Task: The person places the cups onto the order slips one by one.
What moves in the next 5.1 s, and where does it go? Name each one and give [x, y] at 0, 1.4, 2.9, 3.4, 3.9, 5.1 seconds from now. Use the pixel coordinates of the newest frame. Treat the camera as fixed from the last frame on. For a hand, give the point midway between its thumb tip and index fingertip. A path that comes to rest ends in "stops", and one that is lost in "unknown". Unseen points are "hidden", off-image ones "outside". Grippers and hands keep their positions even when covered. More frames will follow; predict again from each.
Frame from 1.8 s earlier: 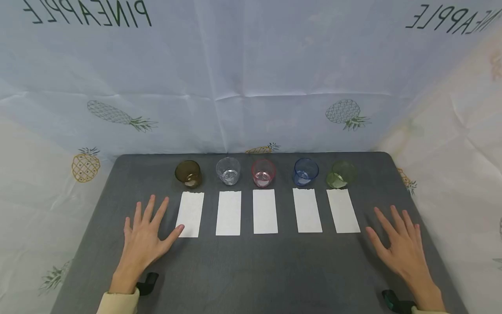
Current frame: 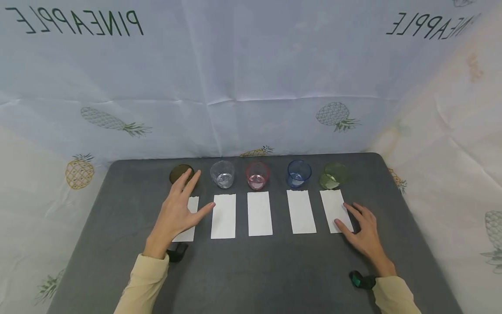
green glass cup: [333, 175] [333, 175] [333, 175] [337, 174] [342, 174] [348, 189]
left hand: [204, 189] [316, 168] [338, 172] [340, 172] [345, 172] [351, 189]

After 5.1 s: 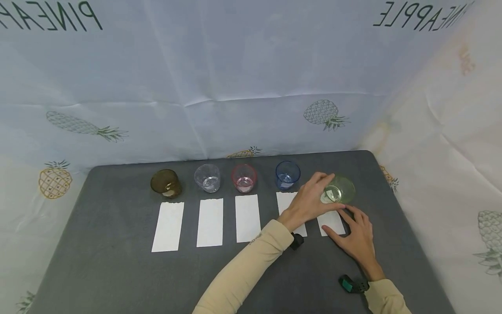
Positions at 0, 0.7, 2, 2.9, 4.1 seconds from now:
green glass cup: [339, 190] [339, 201] [335, 206] stops
left hand: [341, 191] [343, 202] [340, 207] [340, 206] [330, 195]
right hand: [334, 221] [333, 226] [335, 225] [337, 226] [351, 221]

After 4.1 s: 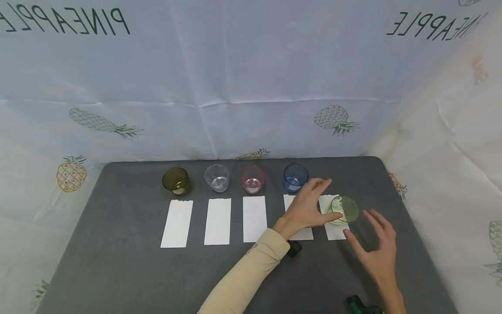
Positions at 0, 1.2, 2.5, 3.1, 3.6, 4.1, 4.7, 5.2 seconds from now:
blue glass cup: [295, 178] [295, 178] [295, 178] [296, 177] [297, 178] [299, 178] [298, 183] [300, 187]
left hand: [339, 199] [307, 175] [299, 175] [298, 175] unknown
right hand: [358, 225] [303, 211] [299, 221] stops

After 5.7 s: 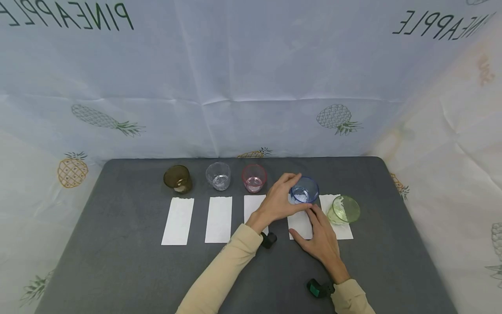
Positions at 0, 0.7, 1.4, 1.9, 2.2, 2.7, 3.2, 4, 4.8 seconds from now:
blue glass cup: [304, 192] [303, 204] [303, 209] stops
left hand: [307, 190] [307, 202] [307, 208] [308, 208] [309, 208] [308, 209] [308, 208] [290, 201] [258, 179]
right hand: [300, 220] [300, 219] [302, 220] [301, 219] [300, 220] [304, 229] [305, 234] [302, 245] [272, 239]

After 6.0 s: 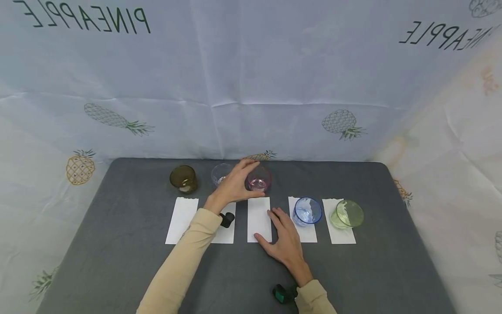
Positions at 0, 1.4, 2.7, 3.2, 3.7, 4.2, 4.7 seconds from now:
pink glass cup: [258, 181] [259, 180] [264, 199] [261, 207] [261, 212] stops
left hand: [261, 179] [262, 177] [267, 200] [264, 207] [264, 211] stops

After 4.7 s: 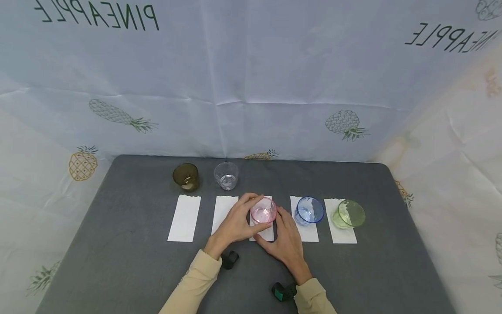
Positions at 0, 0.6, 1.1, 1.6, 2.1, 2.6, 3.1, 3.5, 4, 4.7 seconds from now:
left hand: [268, 212] [267, 212] [267, 212] [266, 212] [249, 198] [232, 177] [228, 173] stops
right hand: [265, 224] [264, 224] [265, 241] [255, 253] [235, 251] [223, 238] [223, 231] [225, 227] stops

